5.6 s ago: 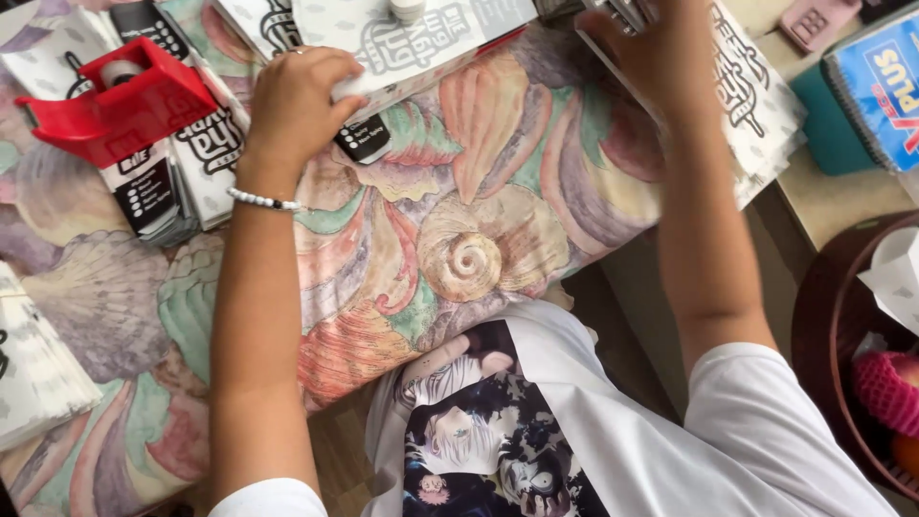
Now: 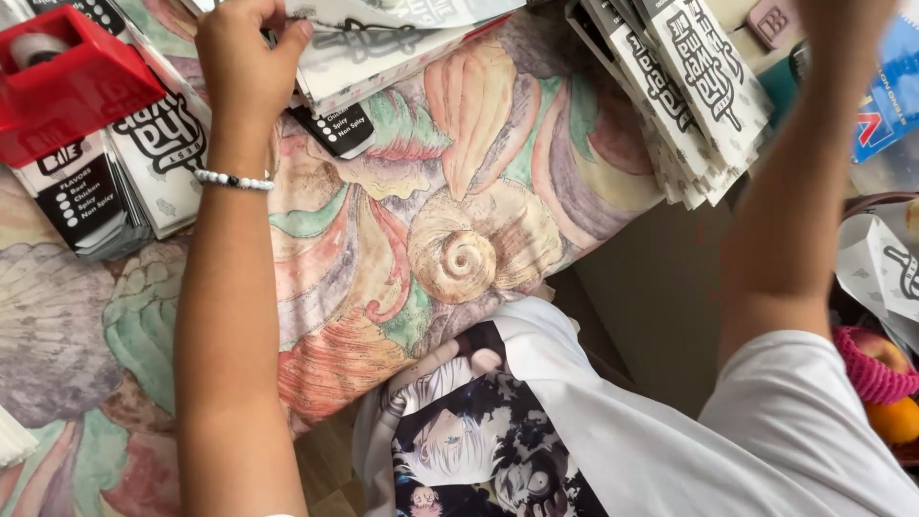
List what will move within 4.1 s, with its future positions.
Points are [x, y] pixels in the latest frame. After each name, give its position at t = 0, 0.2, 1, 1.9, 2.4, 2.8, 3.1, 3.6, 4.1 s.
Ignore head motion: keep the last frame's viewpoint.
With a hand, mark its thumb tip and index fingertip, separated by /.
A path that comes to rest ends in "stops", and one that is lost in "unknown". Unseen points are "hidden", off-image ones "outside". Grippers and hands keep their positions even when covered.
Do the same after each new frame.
white and black printed shawarma paper wrapper: [402, 17] [397, 17] [379, 15] [433, 183] [439, 185] [437, 184] [437, 185] [412, 150] [403, 135]

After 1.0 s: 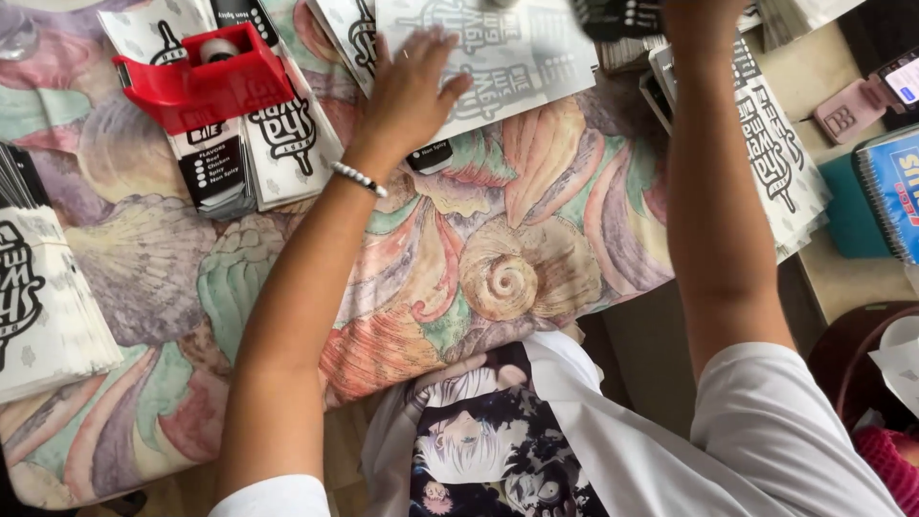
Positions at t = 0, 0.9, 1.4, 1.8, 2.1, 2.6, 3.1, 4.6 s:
white and black printed shawarma paper wrapper: [485, 60] [499, 207] [505, 209] [504, 208] [503, 210] [496, 172] [485, 160] [486, 147]
left hand: [470, 82]/[459, 39] [444, 167]/[444, 159] [446, 167]/[448, 164] [447, 166]/[448, 161] [446, 167]/[449, 165] [435, 135]/[440, 130] [408, 165]/[421, 147] [415, 166]/[426, 164]
right hand: outside [900, 79]/[911, 83] [892, 91]/[893, 71] [894, 88]/[895, 67] [894, 87]/[895, 68] [591, 171]/[635, 72] [556, 150]/[558, 121] [553, 160]/[555, 131]

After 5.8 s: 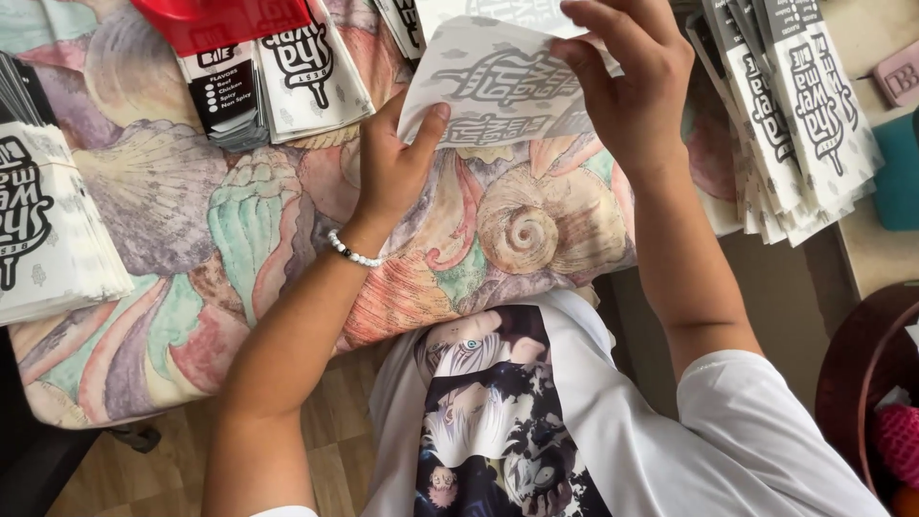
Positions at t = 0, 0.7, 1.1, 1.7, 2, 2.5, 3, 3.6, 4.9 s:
white and black printed shawarma paper wrapper: [503, 86] [548, 201] [510, 217] [506, 215] [511, 216] [509, 219] [512, 220] [513, 218] [525, 217]
left hand: [445, 109]/[450, 88] [417, 236]/[400, 136] [434, 149]/[435, 131] [434, 151]/[434, 144] [426, 149]/[431, 147] [430, 140]/[416, 160] [423, 141]/[415, 167] [418, 142]/[436, 135] [423, 174]/[457, 141]
right hand: [557, 32]/[572, 15] [546, 109]/[542, 112] [489, 140]/[489, 145] [486, 144]/[488, 143] [507, 143]/[492, 145] [497, 154]/[471, 148] [509, 145]/[467, 149] [509, 148]/[459, 149] [609, 145]/[558, 137]

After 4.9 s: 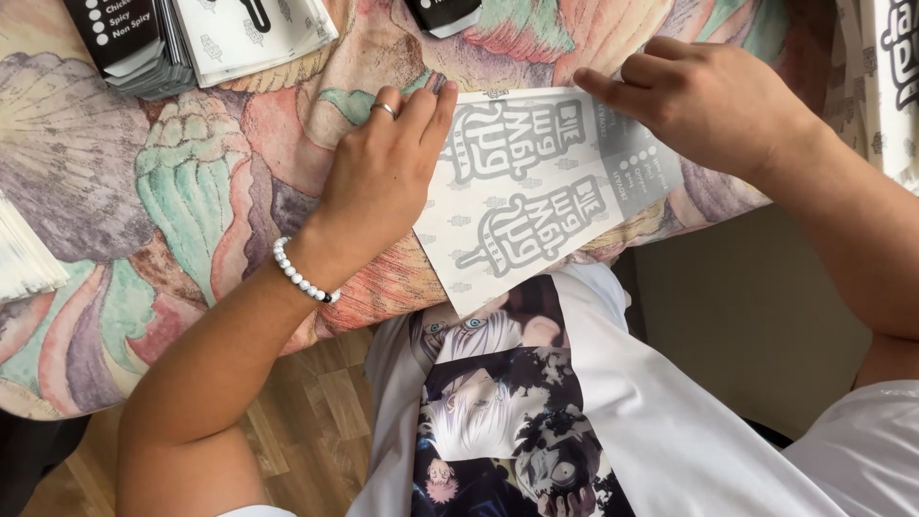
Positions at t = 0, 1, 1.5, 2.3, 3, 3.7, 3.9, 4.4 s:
white and black printed shawarma paper wrapper: [538, 187] [541, 189] [547, 181] [529, 190] [526, 183] [524, 186] [526, 185] [558, 192]
left hand: [406, 133]/[450, 86] [426, 131]/[490, 92] [440, 133]/[500, 89] [449, 127]/[479, 106] [405, 124]/[446, 100] [413, 119]/[453, 117] [420, 105]/[451, 117] [546, 130]/[541, 109]
right hand: [656, 84]/[588, 73] [644, 95]/[552, 80] [685, 95]/[664, 89] [607, 113]/[599, 109] [537, 125]/[539, 128] [605, 107]/[602, 111] [654, 100]/[644, 101] [738, 78]/[784, 24]

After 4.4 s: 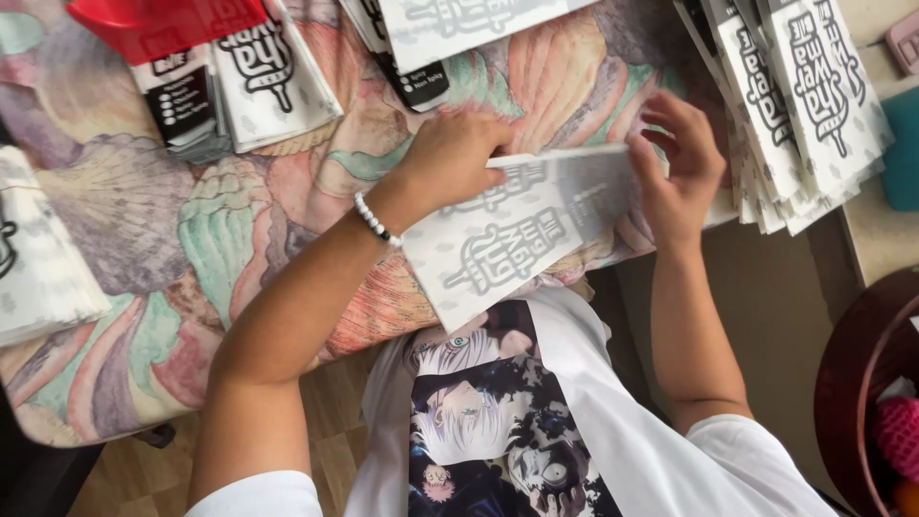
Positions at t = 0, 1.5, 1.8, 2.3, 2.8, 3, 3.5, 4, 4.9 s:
white and black printed shawarma paper wrapper: [517, 227] [549, 167] [528, 151] [539, 178] [535, 173] [533, 174] [524, 178] [529, 176] [531, 174]
left hand: [506, 181]/[499, 166] [428, 148]/[436, 148] [414, 146]/[418, 145] [442, 221]/[444, 218] [437, 220]/[439, 217] [435, 219]/[435, 220] [434, 217]/[433, 221] [435, 212]/[441, 211] [434, 217]/[461, 208]
right hand: [634, 134]/[657, 96] [530, 105]/[503, 84] [493, 245]/[484, 230] [502, 249]/[496, 240] [484, 219]/[487, 218] [491, 219]/[492, 215] [514, 216]/[516, 214] [574, 206]/[573, 204] [581, 203]/[580, 204]

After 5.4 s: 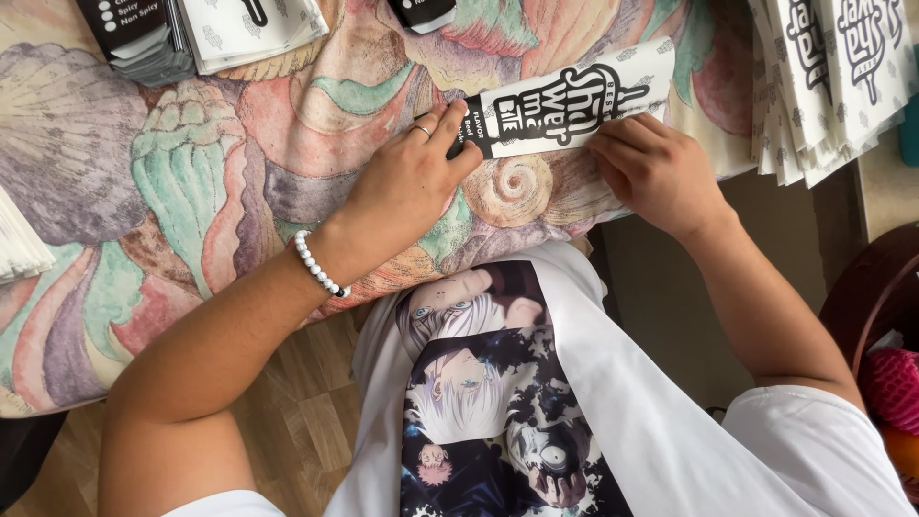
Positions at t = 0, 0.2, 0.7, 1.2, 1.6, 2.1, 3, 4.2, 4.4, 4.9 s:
left hand: [446, 162]/[464, 150] [453, 160]/[465, 154] [441, 163]/[462, 162] [448, 169]/[491, 157] [458, 166]/[488, 166] [447, 149]/[482, 156] [475, 150]/[491, 147] [439, 146]/[503, 149] [440, 146]/[499, 146] [461, 154]/[495, 144]
right hand: [597, 145]/[596, 145] [542, 132]/[533, 125] [526, 91]/[503, 94] [622, 93]/[617, 108] [648, 146]/[604, 136] [626, 137]/[617, 137] [538, 110]/[514, 89] [638, 142]/[625, 145] [649, 141]/[637, 143] [531, 97]/[502, 75]

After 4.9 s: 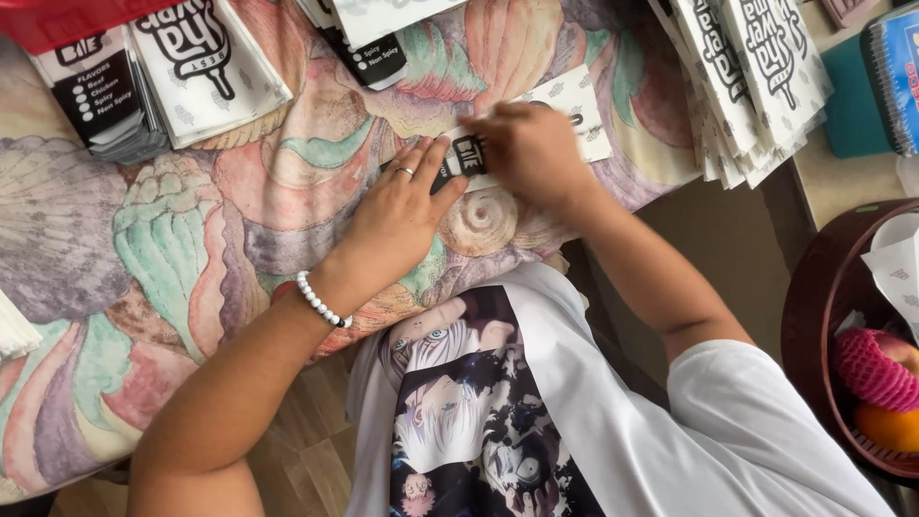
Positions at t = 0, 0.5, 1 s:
left hand: [430, 196]/[460, 183] [433, 141]/[446, 129] [477, 126]/[469, 119]
right hand: [487, 138]/[459, 121] [578, 81]/[554, 76] [524, 105]/[527, 64]

